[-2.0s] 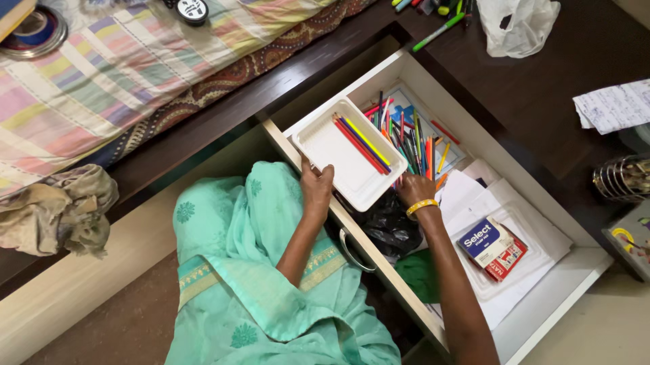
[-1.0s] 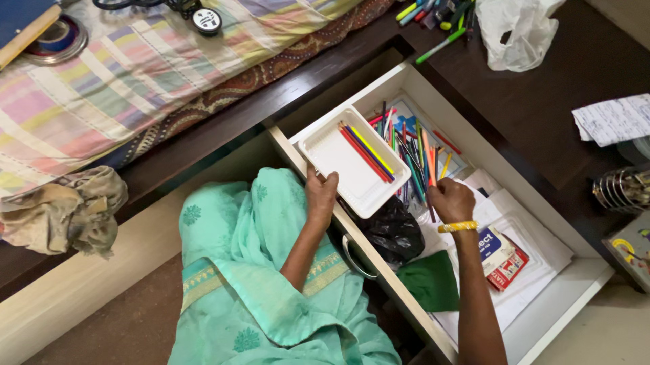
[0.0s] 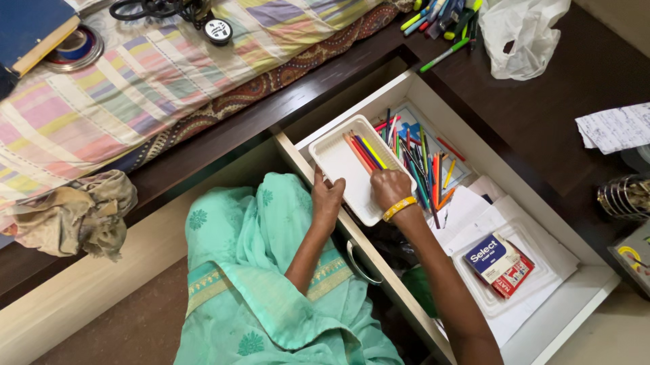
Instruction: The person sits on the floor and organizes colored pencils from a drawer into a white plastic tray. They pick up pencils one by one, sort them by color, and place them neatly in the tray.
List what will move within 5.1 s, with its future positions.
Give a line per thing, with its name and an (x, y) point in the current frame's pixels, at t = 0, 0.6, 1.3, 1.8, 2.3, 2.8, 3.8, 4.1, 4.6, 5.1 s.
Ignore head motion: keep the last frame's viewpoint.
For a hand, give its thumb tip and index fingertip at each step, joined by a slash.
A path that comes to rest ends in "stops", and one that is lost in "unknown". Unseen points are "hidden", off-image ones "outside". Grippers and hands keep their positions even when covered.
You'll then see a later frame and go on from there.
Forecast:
dark brown pencil: (433, 208) (434, 205) (412, 161) (352, 154) (358, 163) stops
teal pencil: hidden hidden hidden hidden (418, 190) (418, 176) (362, 187) (345, 162) (350, 163) (351, 163)
right hand: (379, 180)/(379, 180) (435, 180)/(437, 185) (417, 182)/(420, 180) (368, 176)/(368, 176) (423, 163)/(423, 165) (412, 182)/(414, 182) (370, 178)/(359, 172) (351, 173)/(342, 170) (361, 171)/(355, 167) (418, 166)/(419, 166)

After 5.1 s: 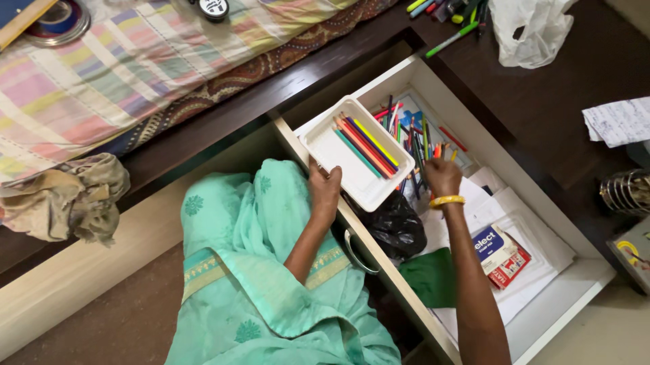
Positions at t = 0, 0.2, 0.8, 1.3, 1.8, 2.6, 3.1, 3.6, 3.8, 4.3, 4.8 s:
white plastic tray: (356, 153) (356, 155) (359, 154) (359, 152) (360, 156) (349, 150) (351, 151) (352, 148) (355, 148) (358, 151) (348, 142)
navy blue pencil: hidden (413, 169) (380, 155) (352, 152) stops
ochre yellow pencil: hidden hidden hidden hidden hidden (402, 174) (439, 149) (367, 197) (361, 183) (349, 158) (340, 162)
right hand: (424, 157)/(425, 157) (405, 180)/(412, 183) (389, 172)/(390, 173) (367, 171)/(369, 176) (375, 164)/(380, 163) (403, 162)/(406, 166) (436, 162)/(437, 159) (366, 155)/(374, 156) (340, 146)/(351, 146) (362, 162)/(364, 161) (427, 142)/(426, 143)

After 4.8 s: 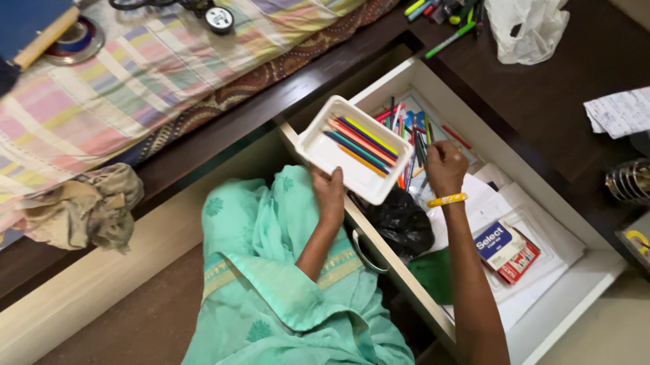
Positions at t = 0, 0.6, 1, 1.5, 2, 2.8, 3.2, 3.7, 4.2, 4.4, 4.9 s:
bright orange pencil: (403, 168) (403, 163) (416, 141) (343, 162) (348, 157) (346, 159) (345, 157) (353, 166) stops
right hand: (432, 147)/(431, 148) (394, 178)/(402, 179) (414, 177)/(412, 174) (363, 185)/(369, 184) (368, 179)/(374, 180) (356, 180)/(362, 180) (357, 175)/(363, 177) (422, 156)/(421, 155) (397, 180)/(405, 184) (392, 178)/(403, 179) (391, 172)/(400, 171)

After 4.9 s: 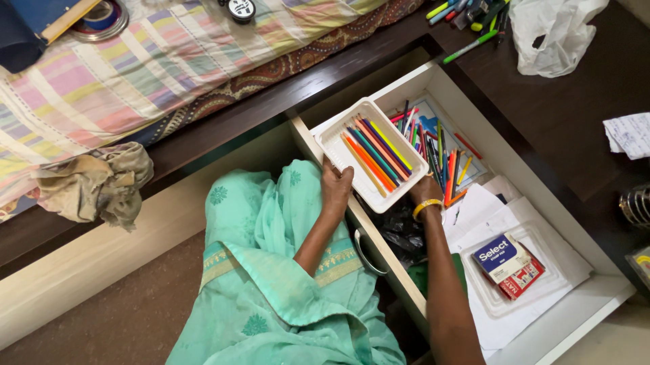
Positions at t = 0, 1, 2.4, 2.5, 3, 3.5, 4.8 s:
pair of blue pencils: (425, 162) (433, 142) (352, 161) (355, 159) (351, 162) (353, 162) (360, 172)
dark green pencils: hidden (424, 170) (424, 170) (424, 170) (424, 170) (424, 170) (452, 150)
right hand: (402, 172)/(410, 172) (423, 164)/(423, 168) (361, 178)/(369, 181) (362, 176)/(371, 180) (355, 182)/(366, 181) (358, 178)/(368, 180) (442, 168)/(445, 171)

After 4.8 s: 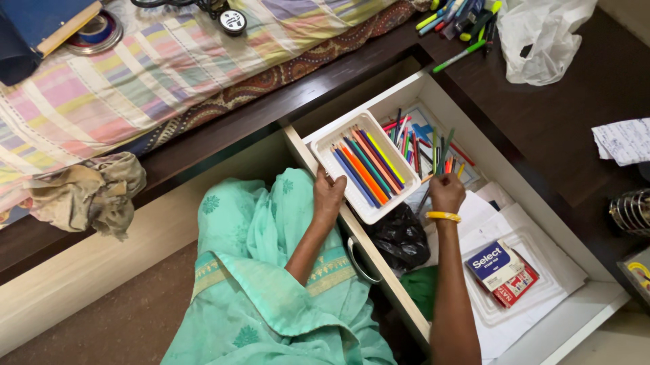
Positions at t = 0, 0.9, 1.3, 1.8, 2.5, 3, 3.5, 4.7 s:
dark green pencils: (444, 155) (372, 175) (374, 170) (370, 171) (364, 160) (371, 169) stops
dark blue pen: hidden hidden hidden hidden (439, 166) (440, 163) (440, 168) (452, 153)
right hand: (436, 173)/(439, 175) (371, 177)/(374, 165) (391, 172)/(390, 163) (393, 185)/(393, 180) (370, 178)/(375, 175) (439, 175)/(439, 179) (431, 190)/(436, 190) (439, 176)/(435, 168)

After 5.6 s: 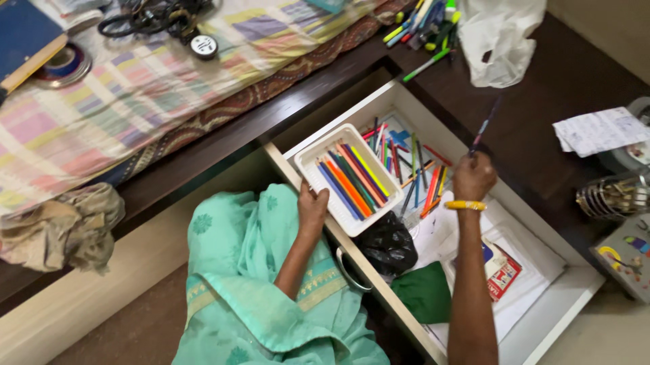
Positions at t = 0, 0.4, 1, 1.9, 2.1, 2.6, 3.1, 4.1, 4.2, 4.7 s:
dark blue pen: (484, 125) (516, 129) (515, 134) stops
slate blue pencil: (409, 196) (409, 196) (409, 195) (336, 180) (340, 177) (345, 182) stops
black pencil with blue end: hidden hidden hidden (403, 195) (403, 195) (407, 192) (410, 189) (425, 168) (419, 168) (397, 169)
right hand: (470, 154)/(470, 154) (514, 144)/(517, 146) (414, 179)/(416, 184) (345, 196)/(344, 188) (347, 192)/(350, 192) (386, 169)/(386, 166) (400, 191)/(408, 197) (430, 170)/(429, 165) (423, 171)/(424, 165) (396, 181)/(393, 158)

